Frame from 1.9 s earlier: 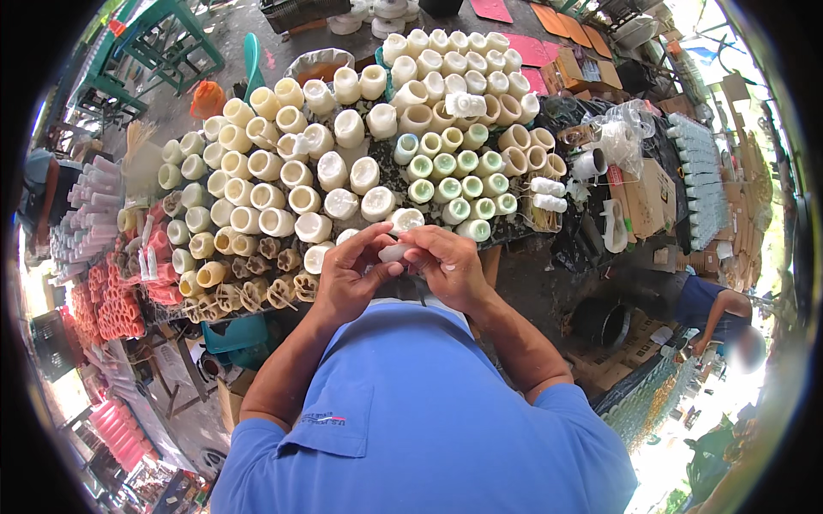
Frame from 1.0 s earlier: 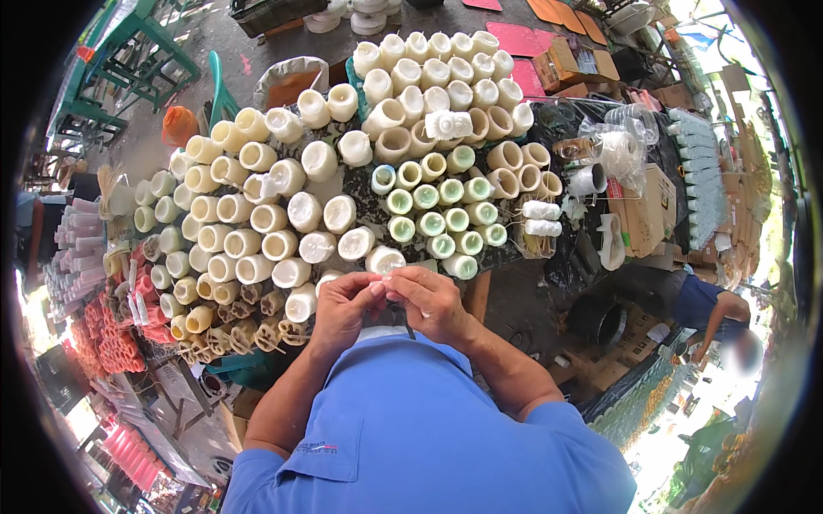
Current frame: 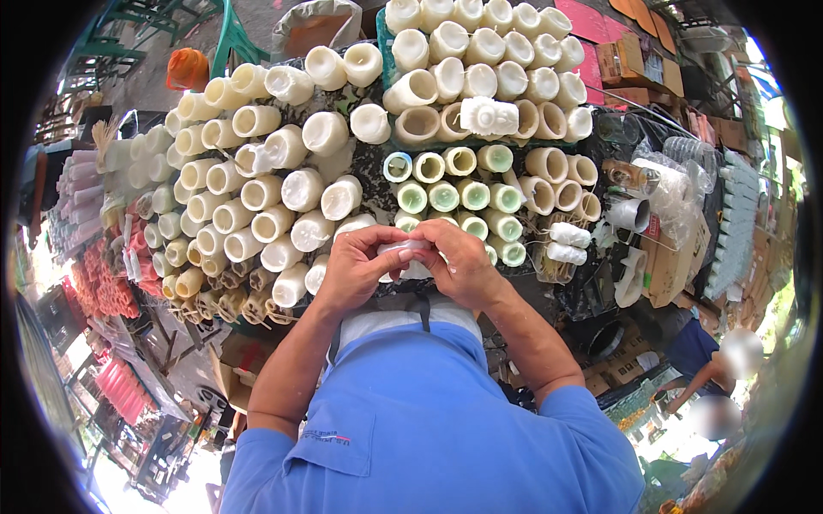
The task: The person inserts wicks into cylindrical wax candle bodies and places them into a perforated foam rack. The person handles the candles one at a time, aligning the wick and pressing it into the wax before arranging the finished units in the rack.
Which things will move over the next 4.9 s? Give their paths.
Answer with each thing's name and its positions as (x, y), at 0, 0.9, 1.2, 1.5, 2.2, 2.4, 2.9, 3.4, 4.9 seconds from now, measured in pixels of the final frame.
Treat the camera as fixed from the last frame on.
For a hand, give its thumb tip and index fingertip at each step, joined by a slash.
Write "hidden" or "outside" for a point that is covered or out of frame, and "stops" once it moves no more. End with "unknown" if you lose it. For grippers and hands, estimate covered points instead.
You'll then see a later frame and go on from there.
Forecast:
small white wax piece: (404, 247) (464, 257) (409, 260) (405, 250) (412, 180) (404, 175) (399, 172) (398, 174) hidden
left hand: (407, 250)/(411, 241) (384, 266)/(388, 257) (399, 269)/(404, 249) (396, 249)/(396, 243) (376, 173)/(375, 163) (383, 169)/(385, 165) (389, 172)/(390, 167) (391, 170)/(392, 166) (412, 186)/(420, 178)
right hand: (414, 252)/(414, 238) (454, 258)/(450, 250) (416, 275)/(418, 257) (412, 264)/(411, 245) (421, 195)/(422, 182) (412, 184)/(411, 172) (401, 182)/(403, 173) (402, 178)/(402, 175) (445, 173)/(443, 158)

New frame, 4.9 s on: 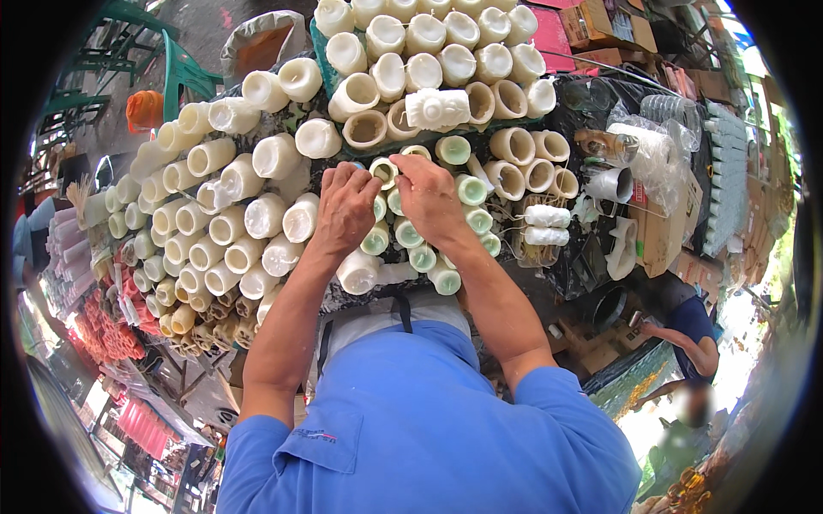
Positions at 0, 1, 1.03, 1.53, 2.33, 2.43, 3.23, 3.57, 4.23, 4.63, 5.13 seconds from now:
white molded candle: (477, 170) (480, 167) (482, 167) (431, 256) (375, 326) (382, 326) (398, 278) (525, 271) (540, 251) stops
pale green candle mold: (445, 279) (445, 279) (445, 279) (445, 279) (445, 279) (445, 279) (445, 279) (445, 279) (445, 279) (439, 293) (417, 283)
left hand: (370, 194)/(377, 184) (365, 211)/(360, 204) (366, 214)/(361, 207) (426, 267)/(423, 245) (368, 336)/(369, 328) (371, 335)/(375, 326) (350, 287)/(352, 285) (344, 272)/(348, 279) (406, 301)/(399, 295) (423, 306)/(409, 260) (406, 295)/(407, 250)
right hand: (399, 176)/(396, 161) (493, 179)/(496, 168) (495, 179)/(497, 167) (450, 277)/(445, 254) (378, 332)/(380, 320) (386, 331)/(388, 321) (399, 285)/(400, 268) (515, 279)/(528, 260) (435, 282)/(456, 263) (427, 297)/(450, 275) (408, 298)/(428, 268)

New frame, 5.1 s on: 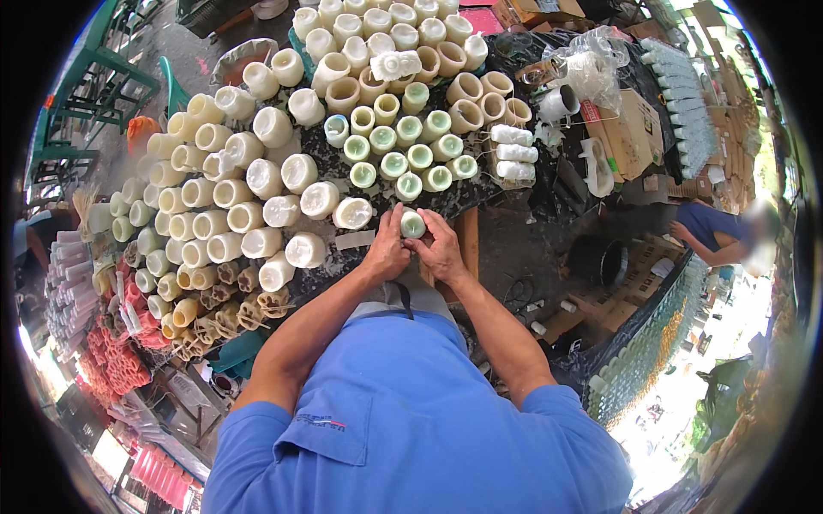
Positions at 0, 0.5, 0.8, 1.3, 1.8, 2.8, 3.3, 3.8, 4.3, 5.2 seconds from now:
pale green candle mold: (411, 225) (433, 206) (435, 204) (436, 205) (446, 205) (468, 190) stops
pale green candle mold: (408, 186) (408, 186) (408, 186) (408, 186) (408, 186) (408, 186) (411, 194) (423, 217) (413, 221) (409, 205)
left hand: (405, 247)/(397, 203) (425, 242)/(417, 193) (428, 244)/(421, 196) (413, 247)/(411, 215) (371, 280)/(368, 257) (381, 281)/(378, 256) (377, 280)/(373, 256) (402, 256)/(390, 218) (408, 236)/(407, 199) (423, 216)/(397, 193)
right hand: (406, 243)/(419, 211) (424, 220)/(442, 194) (430, 216)/(449, 193) (422, 225)/(459, 196) (437, 208)/(460, 195) (397, 197)/(422, 175) (403, 200)/(421, 185) (418, 231)/(439, 216) (418, 236)/(422, 208) (437, 192)/(438, 181)

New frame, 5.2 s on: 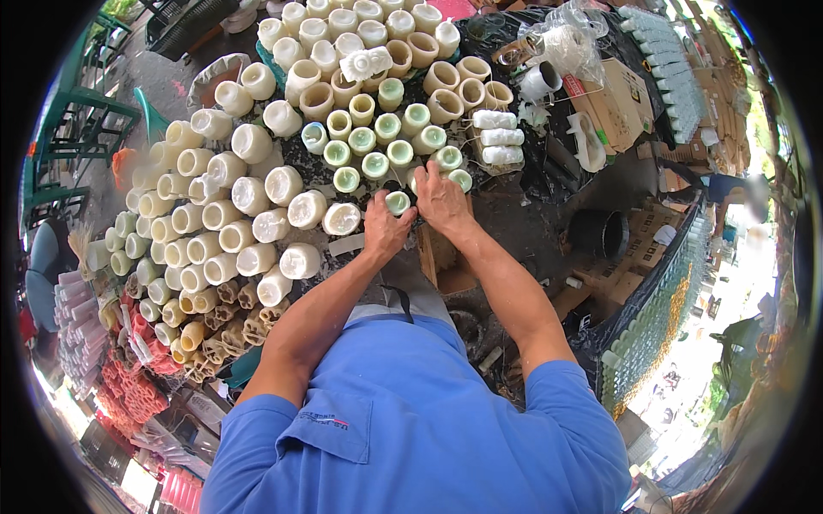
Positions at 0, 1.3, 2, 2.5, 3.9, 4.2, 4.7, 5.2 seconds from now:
pale green candle mold: (397, 203) (394, 191) hidden hidden hidden hidden hidden (404, 223)
pale green candle mold: (374, 166) (374, 166) (374, 166) (374, 166) (374, 166) (379, 172) (388, 185) (398, 199)
left hand: (414, 212)/(385, 192) (406, 206)/(391, 172) (417, 193)/(403, 168) (405, 192)/(388, 170) (387, 271)/(368, 256) (368, 264)/(349, 253) (358, 189)/(339, 177) (352, 206)/(325, 188)
right hand: (424, 186)/(424, 175) (422, 184)/(426, 165) (434, 184)/(430, 153) (427, 184)/(427, 154) (380, 181)/(378, 148) (381, 182)/(374, 146) (376, 188)/(369, 165) (406, 210)/(403, 180)

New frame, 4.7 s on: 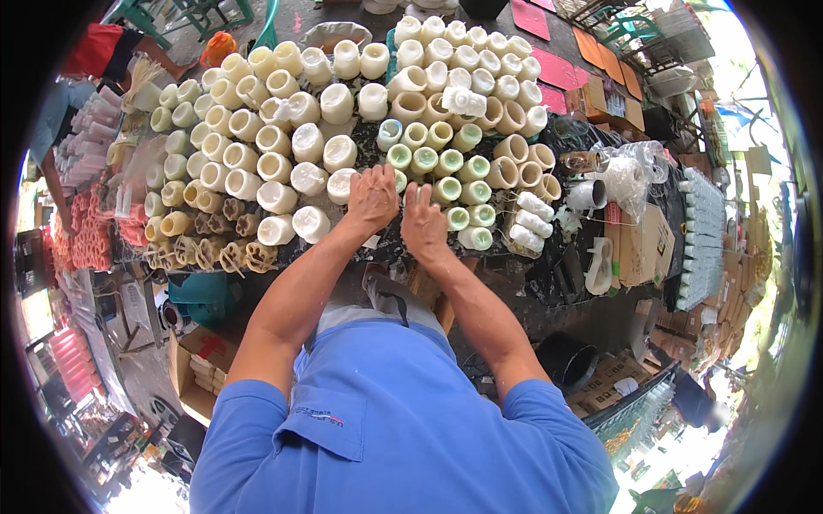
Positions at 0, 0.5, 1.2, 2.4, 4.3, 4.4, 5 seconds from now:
pale green candle mold: hidden (420, 244) (244, 329) (230, 294) hidden hidden hidden
pale green candle mold: (396, 181) (389, 184) (232, 334) (183, 237) hidden hidden hidden
pale green candle mold: (427, 205) (430, 219) (207, 325) (213, 288) hidden hidden hidden
left hand: (396, 198)/(388, 178) (391, 202)/(379, 174) (224, 321)/(227, 315) (187, 246)/(184, 236) (253, 316)/(246, 311) (255, 321)/(247, 313) (397, 284)/(406, 250)
right hand: (411, 206)/(417, 184) (427, 236)/(440, 209) (238, 310)/(217, 290) (227, 285)/(217, 272) (273, 318)/(272, 307) (297, 315)/(298, 303) (466, 247)/(502, 219)

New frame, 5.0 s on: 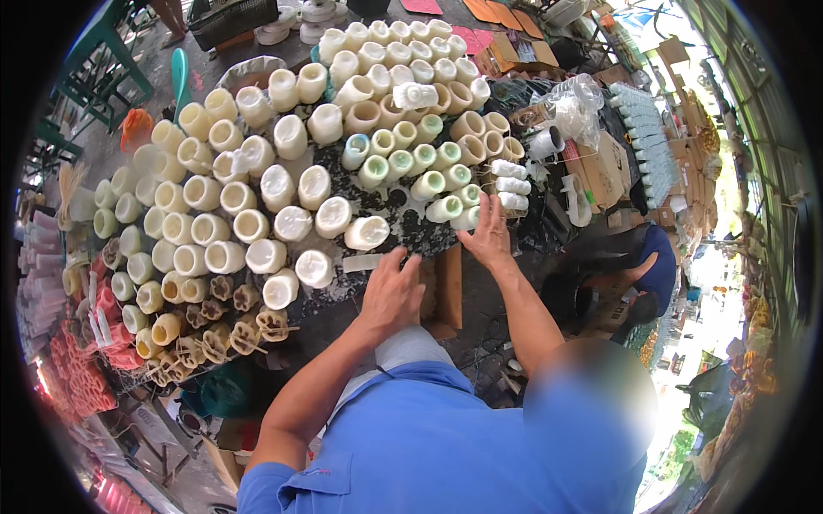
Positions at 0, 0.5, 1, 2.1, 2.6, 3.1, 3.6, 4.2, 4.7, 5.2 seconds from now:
pale green candle mold: (428, 185) (426, 192) (424, 200) (231, 402) hidden hidden hidden hidden hidden hidden
pale green candle mold: (468, 195) (468, 195) (469, 203) (219, 393) hidden hidden hidden hidden hidden hidden
pale green candle mold: (455, 177) (455, 177) (455, 177) (455, 177) (455, 177) (455, 177) (456, 196) (457, 220) (454, 255) (451, 248)
pale green candle mold: (446, 155) (446, 155) (446, 155) (446, 155) (446, 155) (446, 155) (442, 163) (465, 194) (462, 228) (456, 220)
blue-rimmed candle mold: (356, 150) (356, 150) (356, 150) (356, 150) (356, 150) (356, 150) (356, 150) (356, 150) (346, 151) (325, 159)
left hand: (421, 291)/(417, 256) (447, 225)/(436, 200) (456, 245)/(442, 221) (233, 390)/(233, 393) (255, 384)/(256, 387) (363, 347)/(358, 334) (393, 190)/(391, 157) (392, 184)/(398, 161) (393, 182)/(406, 166) (410, 190)/(419, 166)
right hand: (461, 231)/(484, 193) (455, 203)/(472, 178) (470, 208)/(482, 189) (229, 389)/(219, 387) (270, 392)/(262, 387) (457, 210)/(468, 189) (430, 173)/(448, 150) (459, 207)/(479, 185) (461, 239)/(479, 216) (458, 224)/(473, 196)

